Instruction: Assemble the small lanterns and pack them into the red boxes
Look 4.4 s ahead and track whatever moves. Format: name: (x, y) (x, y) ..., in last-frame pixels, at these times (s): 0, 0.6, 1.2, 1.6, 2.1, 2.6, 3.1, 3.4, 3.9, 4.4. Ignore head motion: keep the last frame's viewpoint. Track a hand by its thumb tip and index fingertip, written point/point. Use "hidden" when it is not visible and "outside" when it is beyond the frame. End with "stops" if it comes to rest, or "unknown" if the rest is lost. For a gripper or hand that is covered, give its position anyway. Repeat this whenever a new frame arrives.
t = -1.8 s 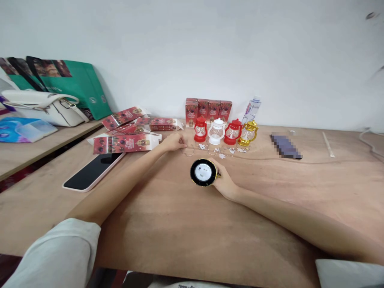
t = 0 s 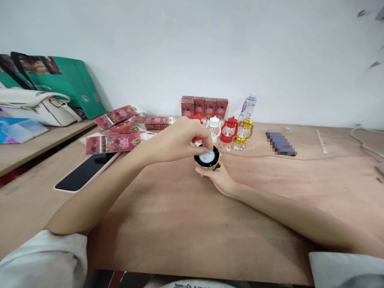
black and gold lantern: (207, 158) (207, 158) (207, 157) (212, 153) (213, 154) (216, 155) (214, 163) (214, 162) (211, 162) (208, 164)
left hand: (210, 149)/(211, 155) (213, 150)/(210, 155) (209, 149)/(208, 156) (207, 149)/(216, 151) (213, 158)/(211, 162) (216, 159)/(212, 160) (211, 159)/(213, 164) (212, 159)/(216, 162) (214, 158)/(215, 158) (210, 156)/(213, 162)
right hand: (195, 171)/(197, 158) (194, 171)/(197, 158) (195, 169)/(199, 160) (198, 165)/(203, 160) (198, 167)/(204, 160) (198, 170)/(205, 163) (196, 171)/(202, 162) (195, 172)/(203, 166) (196, 178)/(205, 172) (196, 178)/(203, 171)

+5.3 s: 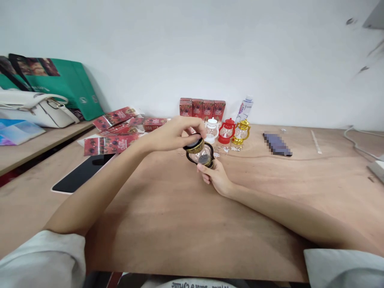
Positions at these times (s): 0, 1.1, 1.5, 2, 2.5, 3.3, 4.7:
black and gold lantern: (200, 152) (203, 171) (201, 170) (198, 171) (200, 170) stops
thin wire lantern handle: hidden hidden hidden (182, 139) (200, 149) (200, 147) (197, 148)
left hand: (201, 138)/(204, 140) (186, 151)/(187, 149) (183, 151)/(184, 151) (187, 127)/(189, 130) (208, 135)/(203, 140) (202, 132)/(202, 136) (193, 136)/(193, 138)
right hand: (197, 165)/(203, 162) (199, 165)/(203, 161) (193, 175)/(200, 159) (191, 177)/(196, 161) (196, 168)/(195, 158) (195, 172)/(194, 160) (200, 166)/(195, 158)

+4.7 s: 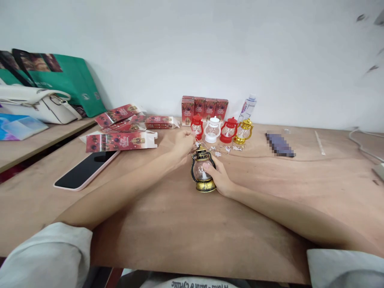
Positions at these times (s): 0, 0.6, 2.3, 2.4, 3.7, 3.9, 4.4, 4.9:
black and gold lantern: (203, 170) (203, 170) (198, 171) (198, 171) (207, 163) (206, 163) (203, 165) (203, 165)
red lantern box: (160, 122) (160, 122) (160, 122) (160, 123) (163, 126) (163, 126) (166, 125) (179, 93)
thin wire lantern handle: (199, 146) (198, 146) (198, 179) (198, 179) hidden hidden hidden hidden
right hand: (201, 164)/(196, 157) (200, 166)/(195, 158) (196, 197)/(195, 153) (198, 198)/(196, 153) (196, 171)/(210, 152) (195, 171)/(208, 152) (218, 154)/(221, 145) (194, 121)/(213, 91)

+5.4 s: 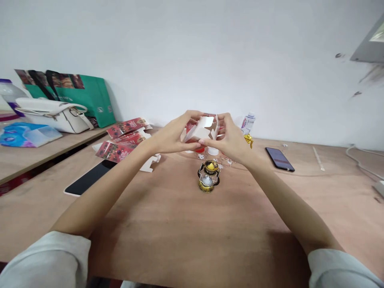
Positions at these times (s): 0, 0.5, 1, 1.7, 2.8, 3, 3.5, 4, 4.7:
red lantern box: (200, 130) (198, 131) (193, 141) (191, 144) (196, 141) (193, 141) (194, 141) (196, 138) (195, 144)
left hand: (200, 145)/(204, 119) (191, 126)/(191, 109) (191, 127)/(198, 122) (194, 128)/(187, 122) (202, 150)/(208, 114) (198, 149)/(205, 123) (197, 148)/(205, 120) (198, 150)/(213, 129) (200, 155)/(202, 119)
right hand: (200, 142)/(212, 123) (201, 139)/(211, 120) (197, 150)/(200, 124) (191, 153)/(201, 123) (200, 143)/(205, 123) (200, 145)/(204, 127) (202, 135)/(204, 132) (214, 121)/(208, 121) (205, 133)/(204, 129)

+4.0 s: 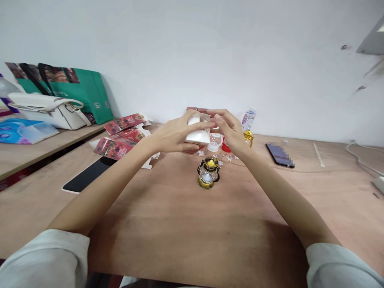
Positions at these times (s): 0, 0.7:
left hand: (198, 147)/(213, 125) (200, 151)/(202, 114)
right hand: (214, 117)/(208, 117) (205, 129)/(205, 125)

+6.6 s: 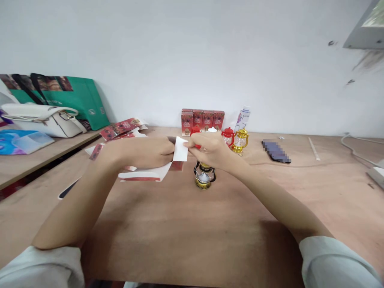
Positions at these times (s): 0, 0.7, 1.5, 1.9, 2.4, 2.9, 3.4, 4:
black and gold lantern: (204, 174) (204, 174) (217, 125) (217, 117) (220, 118) (237, 105) (251, 91) (223, 123)
red lantern box: (168, 158) (182, 156) (190, 159) (188, 164) (191, 186) (201, 170) (216, 147) (214, 154)
right hand: (191, 142)/(191, 150) (205, 154)/(205, 147) (232, 114)/(229, 106) (232, 104)/(229, 100) (235, 100)/(232, 100) (257, 87)/(255, 94) (270, 74)/(271, 76) (225, 112)/(225, 105)

